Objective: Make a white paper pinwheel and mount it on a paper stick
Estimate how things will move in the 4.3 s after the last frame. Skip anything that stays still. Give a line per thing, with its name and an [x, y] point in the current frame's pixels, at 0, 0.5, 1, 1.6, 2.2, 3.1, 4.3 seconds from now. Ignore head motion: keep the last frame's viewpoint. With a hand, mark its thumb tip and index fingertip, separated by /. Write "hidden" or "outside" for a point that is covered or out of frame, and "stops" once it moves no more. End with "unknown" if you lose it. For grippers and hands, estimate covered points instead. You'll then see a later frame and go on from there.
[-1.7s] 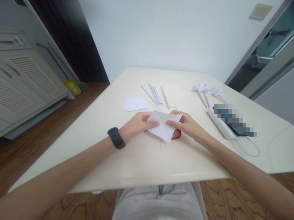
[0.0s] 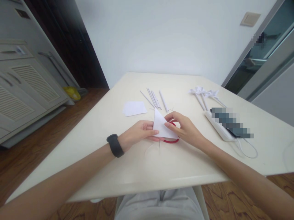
creased white paper square: [163, 127] [164, 126] [166, 124] [166, 123] [167, 129] [166, 125] [161, 121]
left hand: [162, 132]/[168, 128] [163, 139]/[167, 135] [163, 136]/[159, 136] [157, 123]/[156, 127] [157, 126]/[158, 130] [156, 124]/[156, 129] [161, 129]/[162, 129]
right hand: [167, 124]/[165, 122] [168, 124]/[167, 125] [170, 121]/[168, 123] [170, 121]/[174, 124] [168, 124]/[165, 124] [170, 120]/[167, 125] [169, 121]/[175, 130]

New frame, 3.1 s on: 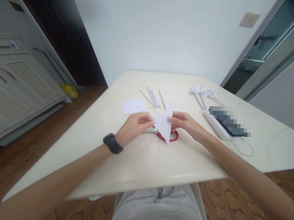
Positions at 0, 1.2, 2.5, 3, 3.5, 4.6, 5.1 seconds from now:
creased white paper square: [165, 123] [160, 120] [155, 130] [155, 131] [148, 122] [149, 123] [158, 123]
left hand: [156, 122]/[155, 127] [160, 127]/[162, 127] [162, 126]/[160, 128] [160, 127]/[158, 130] [152, 116]/[150, 119] [156, 119]/[153, 121] [156, 118]/[154, 123]
right hand: [169, 119]/[166, 124] [169, 119]/[174, 129] [164, 129]/[164, 130] [163, 130]/[164, 130] [165, 126]/[167, 126] [165, 125]/[165, 126] [173, 116]/[174, 118]

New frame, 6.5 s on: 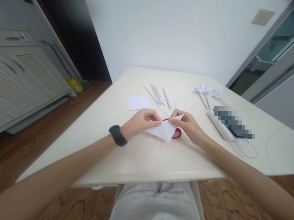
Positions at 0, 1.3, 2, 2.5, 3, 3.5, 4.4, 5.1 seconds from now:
creased white paper square: [165, 130] [171, 125] [169, 127] [164, 120] [161, 123] [161, 123] [164, 121] [164, 121]
left hand: [162, 122]/[160, 124] [159, 116]/[162, 113] [169, 138]/[173, 117] [161, 117]/[166, 116] [162, 119]/[163, 112] [164, 123]/[164, 114] [163, 118]/[165, 113] [164, 119]/[166, 117]
right hand: [171, 120]/[175, 123] [176, 115]/[179, 119] [174, 113]/[170, 119] [170, 122]/[168, 115] [172, 119]/[170, 119] [169, 123]/[165, 118] [173, 116]/[170, 116] [171, 119]/[166, 116]

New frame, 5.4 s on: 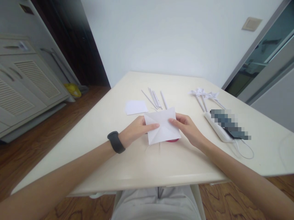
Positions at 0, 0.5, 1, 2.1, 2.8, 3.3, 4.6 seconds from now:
creased white paper square: [162, 126] [161, 128] [161, 127] [159, 118] [156, 117] [156, 118] [160, 120]
left hand: [162, 124]/[164, 120] [161, 124]/[164, 120] [162, 125]/[163, 121] [155, 116]/[157, 115] [154, 116]/[154, 117] [155, 117]/[154, 118] [158, 118]/[160, 117]
right hand: [171, 120]/[167, 123] [170, 120]/[167, 124] [169, 122]/[166, 122] [170, 121]/[167, 123] [196, 111]/[199, 115] [195, 115]/[198, 114] [168, 123]/[166, 126]

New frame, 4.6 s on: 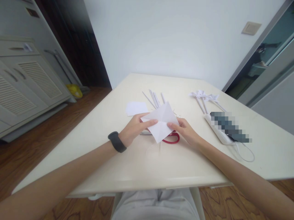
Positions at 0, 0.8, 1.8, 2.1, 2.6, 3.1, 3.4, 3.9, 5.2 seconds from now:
creased white paper square: [161, 122] [159, 120] [161, 123] [160, 125] [158, 125] [159, 124] [165, 131] [167, 129] [162, 131]
left hand: [159, 120]/[160, 119] [158, 117]/[161, 114] [158, 119]/[163, 118] [157, 119]/[165, 120] [155, 114]/[163, 117] [160, 125]/[164, 121] [164, 131]/[166, 130] [166, 134]/[160, 137] [159, 119]/[164, 119]
right hand: [169, 124]/[167, 128] [171, 122]/[172, 132] [171, 123]/[165, 118] [174, 126]/[163, 118] [173, 126]/[161, 120] [167, 132]/[163, 113] [166, 129]/[164, 125] [168, 127]/[166, 126] [168, 130]/[170, 130]

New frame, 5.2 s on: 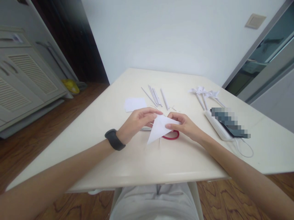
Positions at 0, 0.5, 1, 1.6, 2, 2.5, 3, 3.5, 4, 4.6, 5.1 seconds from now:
creased white paper square: [161, 127] [159, 129] [160, 133] [162, 135] [166, 137] [172, 136] [171, 137] [168, 139] [168, 127] [163, 118] [163, 120]
left hand: [158, 115]/[163, 114] [160, 120]/[160, 122] [162, 122]/[164, 124] [164, 127]/[164, 126] [166, 134]/[167, 123] [165, 135]/[167, 131] [163, 131]/[161, 130] [162, 124]/[162, 126] [164, 127]/[165, 127] [159, 119]/[160, 121] [163, 125]/[167, 119]
right hand: [167, 126]/[169, 126] [168, 123]/[170, 128] [167, 131]/[177, 136] [168, 129]/[177, 135] [167, 129]/[176, 134] [167, 130]/[171, 136] [170, 133]/[181, 137] [173, 137]/[183, 141] [172, 123]/[179, 130] [170, 120]/[170, 128] [164, 130]/[164, 128]

